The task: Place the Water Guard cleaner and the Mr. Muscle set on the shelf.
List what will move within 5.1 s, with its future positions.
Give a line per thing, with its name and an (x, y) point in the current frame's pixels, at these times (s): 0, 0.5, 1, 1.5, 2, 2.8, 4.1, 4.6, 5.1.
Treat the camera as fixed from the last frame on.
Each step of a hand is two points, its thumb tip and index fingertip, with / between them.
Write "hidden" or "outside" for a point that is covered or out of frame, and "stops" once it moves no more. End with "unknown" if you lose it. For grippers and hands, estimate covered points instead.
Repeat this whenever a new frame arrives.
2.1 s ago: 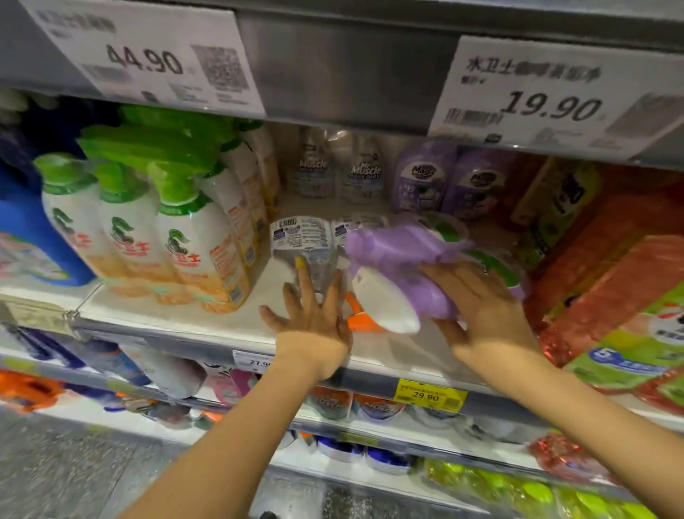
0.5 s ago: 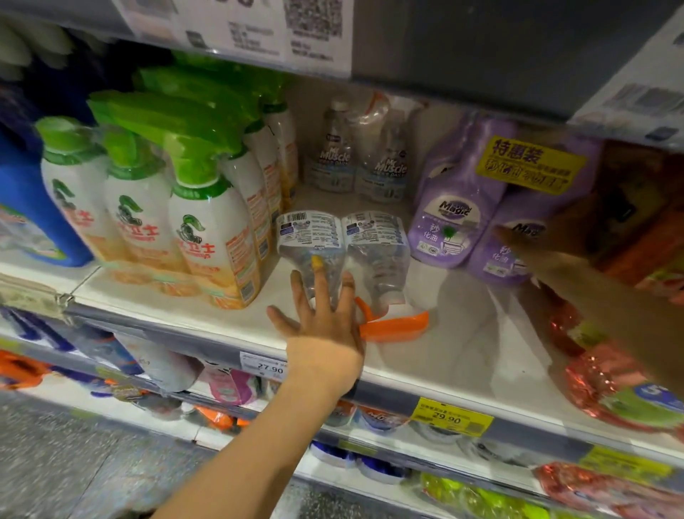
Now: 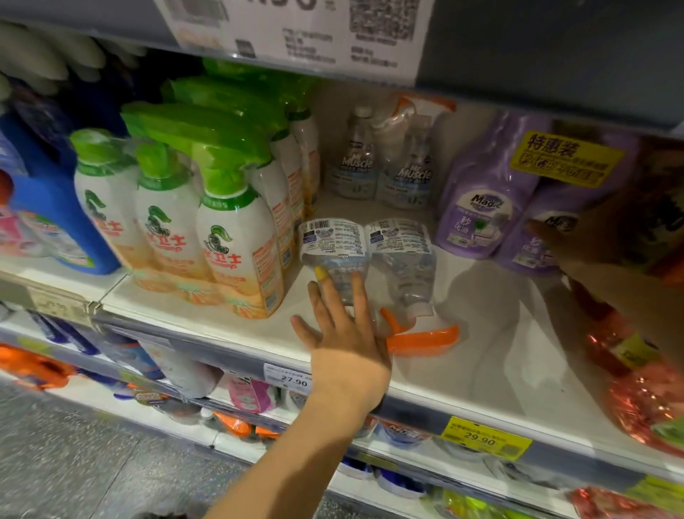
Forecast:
clear Mr. Muscle twin pack with orange trigger: (370, 268) (370, 268) (369, 267) (385, 258) (398, 254) (381, 200) (386, 175) (383, 188) (383, 188)

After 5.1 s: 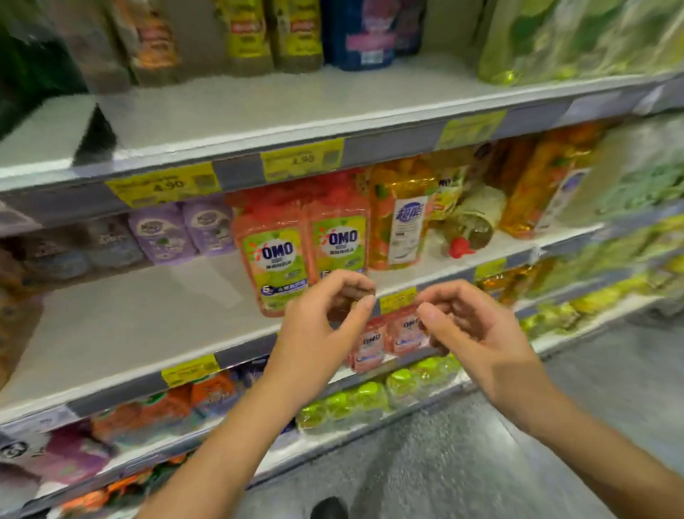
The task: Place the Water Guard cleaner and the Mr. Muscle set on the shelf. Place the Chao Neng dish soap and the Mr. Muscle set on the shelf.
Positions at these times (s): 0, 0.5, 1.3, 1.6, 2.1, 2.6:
pale yellow OMO dish soap with red pump: (473, 219) (473, 219) (482, 212) (481, 217) (485, 202) (475, 198)
left hand: (373, 297)/(379, 291) (456, 236)/(452, 225) (493, 245)/(459, 244) (496, 230)/(467, 241) (485, 223)/(456, 196) (499, 202)/(458, 171)
right hand: (420, 312)/(414, 309) (472, 251)/(471, 247) (498, 254)/(496, 217) (491, 256)/(477, 208) (495, 229)/(477, 188) (478, 235)/(471, 205)

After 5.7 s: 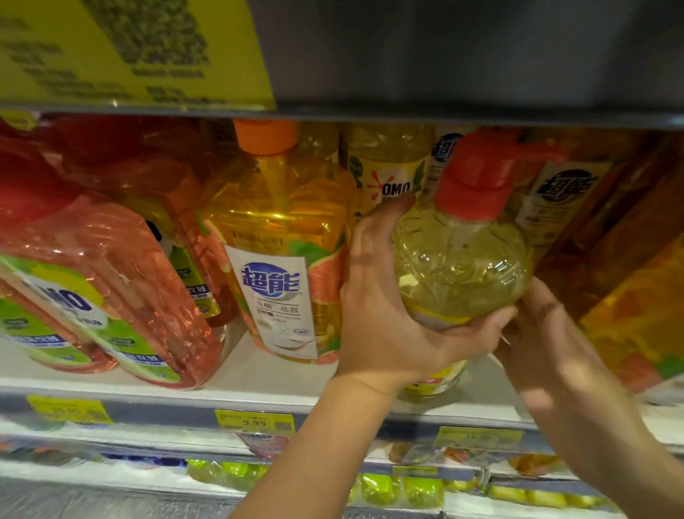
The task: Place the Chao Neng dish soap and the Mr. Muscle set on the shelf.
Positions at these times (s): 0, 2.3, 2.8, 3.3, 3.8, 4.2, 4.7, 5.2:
pale yellow OMO dish soap with red pump: (457, 273) hidden hidden (262, 224) stops
orange Chao Neng dish soap pump bottle: (280, 257) (276, 260) (304, 260) (335, 261) (453, 242) (539, 235) (589, 225) (591, 228)
orange Chao Neng dish soap pump bottle: (643, 321) (643, 321) (643, 321) (643, 321) (643, 321) (643, 321) outside outside
left hand: (499, 303)/(412, 198) (349, 337)/(308, 355) unknown

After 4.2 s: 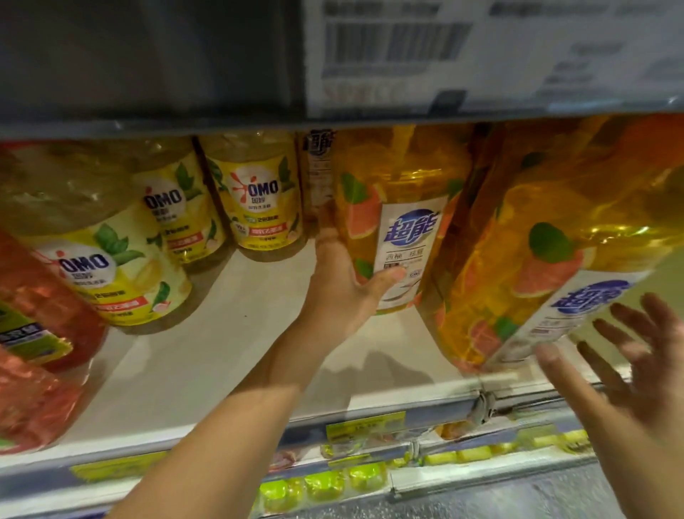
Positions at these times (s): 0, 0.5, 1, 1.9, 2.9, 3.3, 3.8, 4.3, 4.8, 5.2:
orange Chao Neng dish soap pump bottle: (398, 219) (439, 204) (445, 206) (380, 274) hidden hidden hidden hidden hidden hidden
orange Chao Neng dish soap pump bottle: (556, 262) (564, 267) (615, 260) (484, 392) hidden hidden hidden hidden hidden hidden
left hand: (408, 271)/(371, 220) (457, 254)/(391, 197) (444, 259)/(396, 205) (216, 352)/(236, 351) unknown

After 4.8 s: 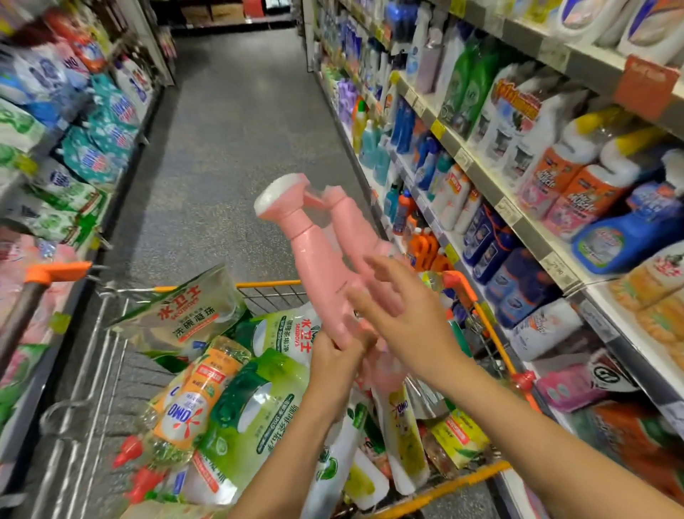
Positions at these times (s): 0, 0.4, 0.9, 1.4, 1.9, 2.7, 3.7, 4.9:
pink Magic spray twin pack: (347, 284) (353, 290) (387, 252) (389, 295) (442, 280) outside outside outside
left hand: (379, 325)/(372, 312) (316, 328)/(332, 299) (369, 292)/(368, 309) (358, 266)/(337, 250) (393, 241)/(398, 261) outside outside outside
right hand: (346, 292)/(357, 259) (418, 281)/(414, 273) (318, 276)/(397, 257) (407, 270)/(404, 263) (516, 238)/(507, 245) outside outside outside

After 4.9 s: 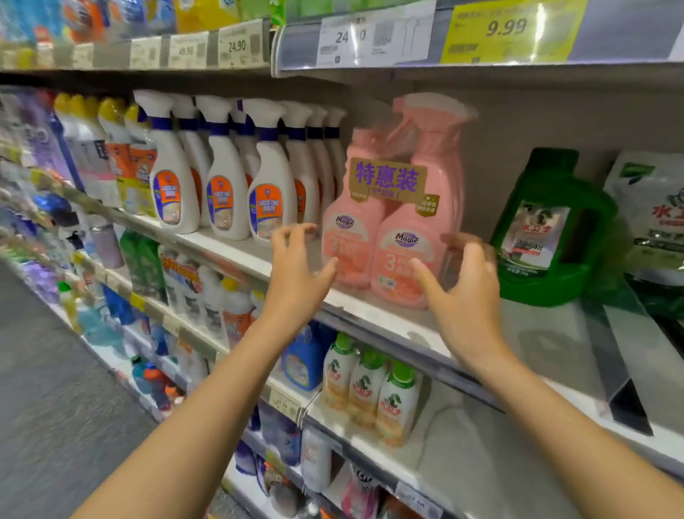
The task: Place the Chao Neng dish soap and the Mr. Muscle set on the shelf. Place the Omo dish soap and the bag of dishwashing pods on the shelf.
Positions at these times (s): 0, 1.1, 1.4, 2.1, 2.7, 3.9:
left hand: (337, 258)/(315, 225) outside outside outside outside outside
right hand: (411, 260)/(441, 238) outside outside outside outside unknown

